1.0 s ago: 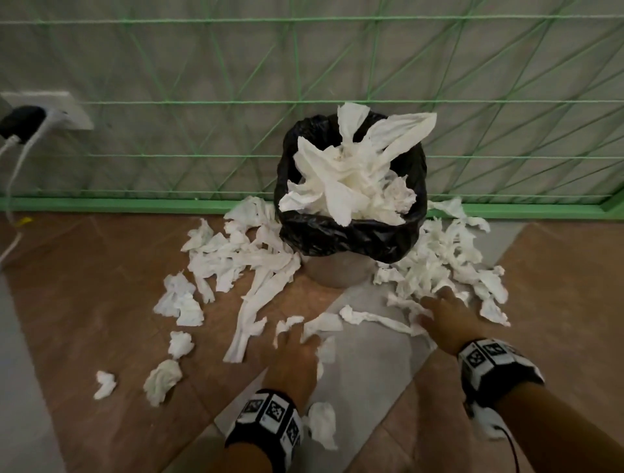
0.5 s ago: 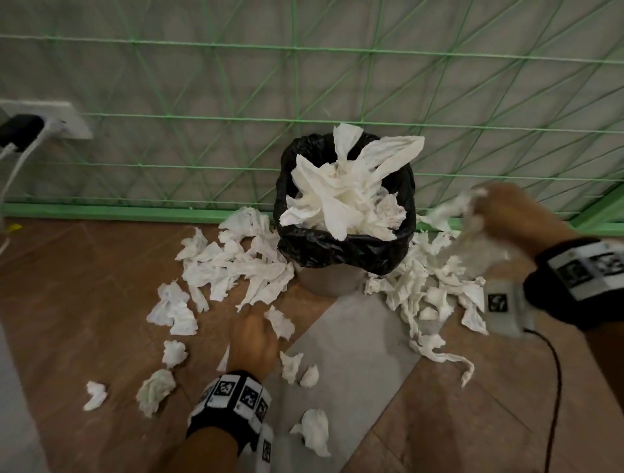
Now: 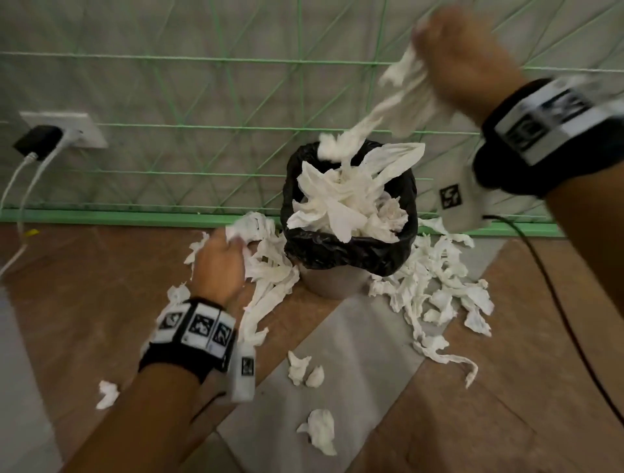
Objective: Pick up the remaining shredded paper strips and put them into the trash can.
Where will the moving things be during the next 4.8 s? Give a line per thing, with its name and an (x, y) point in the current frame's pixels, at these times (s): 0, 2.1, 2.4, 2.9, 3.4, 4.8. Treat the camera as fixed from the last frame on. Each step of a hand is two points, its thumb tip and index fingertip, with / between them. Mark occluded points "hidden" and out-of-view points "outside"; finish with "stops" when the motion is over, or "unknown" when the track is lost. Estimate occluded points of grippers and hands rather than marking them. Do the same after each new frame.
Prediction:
crumpled white paper bunch: (411, 288) (433, 108) (366, 181) hidden hidden hidden
large bunch of paper strips: hidden (263, 274) (262, 288) (265, 96) (350, 210) hidden
left hand: (238, 233)/(247, 239) (260, 300)/(263, 282) (251, 258)/(238, 257) (258, 46)/(258, 52) (335, 200)/(334, 186) (324, 207)/(326, 219)
right hand: (415, 34)/(414, 64) (449, 62)/(434, 64) (346, 140)/(346, 133) (459, 140)/(442, 133) (397, 333)/(434, 313) (349, 200)/(337, 207)

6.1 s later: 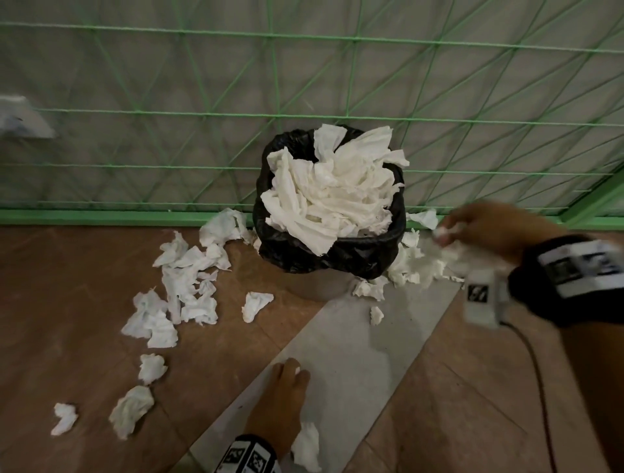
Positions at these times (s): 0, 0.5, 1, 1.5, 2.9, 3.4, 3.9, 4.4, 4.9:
clump of white paper scraps: (458, 254) (363, 100) (376, 146) (376, 146) hidden hidden hidden hidden hidden
small pointed paper scraps: (297, 371) (183, 202) hidden hidden hidden hidden hidden hidden hidden
oval white paper wad: (306, 447) (306, 447) (306, 447) (287, 458) (353, 151) hidden hidden hidden hidden
small white paper scrap: (64, 417) (64, 417) (64, 417) hidden hidden (205, 118) hidden hidden hidden
off-white paper wad: (131, 410) hidden hidden hidden hidden (207, 138) hidden hidden hidden
ragged white paper bunch: (409, 261) (409, 261) (409, 261) (409, 261) (409, 261) (410, 261) (410, 260) (417, 206) (436, 68)
left hand: (310, 413)/(318, 388) (186, 202)/(178, 192) (319, 218)/(326, 217) (195, 256)/(175, 251) unknown
right hand: (433, 241)/(438, 237) (338, 70)/(339, 77) (415, 118)/(393, 101) (280, 455)/(273, 425) (337, 160)/(340, 139) (364, 173)/(343, 162) (409, 270)/(428, 249) (393, 281)/(391, 279) (442, 59)/(463, 57)

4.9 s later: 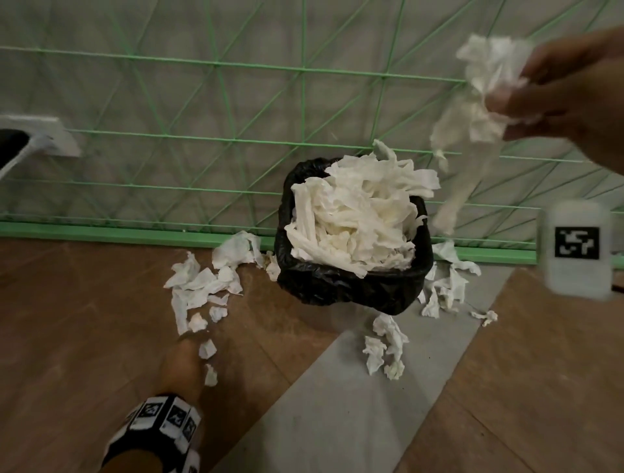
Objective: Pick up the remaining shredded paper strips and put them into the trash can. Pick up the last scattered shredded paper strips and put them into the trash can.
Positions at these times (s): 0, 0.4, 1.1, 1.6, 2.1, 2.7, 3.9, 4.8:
ragged white paper bunch: (480, 107) (375, 175) (401, 193) (401, 193) hidden hidden hidden hidden
small bunch of paper shreds: (203, 336) (224, 175) (334, 205) (323, 205) hidden hidden hidden hidden
crumpled paper scraps: (386, 346) (386, 346) (386, 346) (386, 346) (374, 346) (558, 88) hidden hidden
torn white paper pieces: (195, 280) (195, 280) (195, 280) (195, 280) (227, 295) (388, 99) (401, 246) hidden
left hand: (198, 359)/(207, 337) (240, 181)/(244, 166) (349, 221)/(346, 212) (234, 292)/(216, 259) (221, 321)/(224, 313) (365, 158)/(362, 130) (314, 247)/(318, 224) (226, 322)/(214, 294)
right hand: (490, 99)/(509, 97) (381, 216)/(397, 207) (449, 186)/(445, 167) (484, 210)/(468, 191) (381, 367)/(365, 351) (502, 109)/(495, 106) (479, 198)/(469, 199) (434, 279)/(430, 273)

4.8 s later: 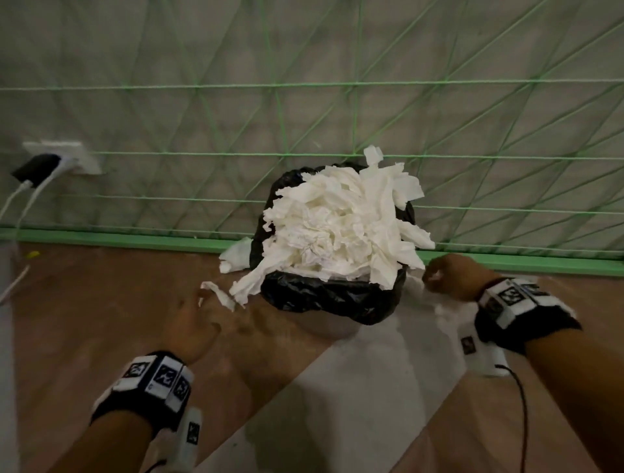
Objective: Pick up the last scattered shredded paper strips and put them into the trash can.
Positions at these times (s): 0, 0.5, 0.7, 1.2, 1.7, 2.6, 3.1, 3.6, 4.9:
bunch of thin paper shreds: (439, 297) (456, 203) (478, 90) (330, 218) (349, 192) hidden hidden hidden hidden
broad crumpled paper piece: (236, 256) (236, 256) (235, 261) (191, 174) (293, 197) hidden hidden hidden hidden
left hand: (217, 324)/(209, 297) (245, 286)/(248, 247) (240, 285)/(240, 279) (210, 173)/(207, 155) (321, 214)/(323, 201) (230, 233)/(238, 218) unknown
right hand: (426, 288)/(424, 282) (433, 151)/(445, 175) outside (326, 225)/(331, 238) (392, 134)/(367, 120) unknown

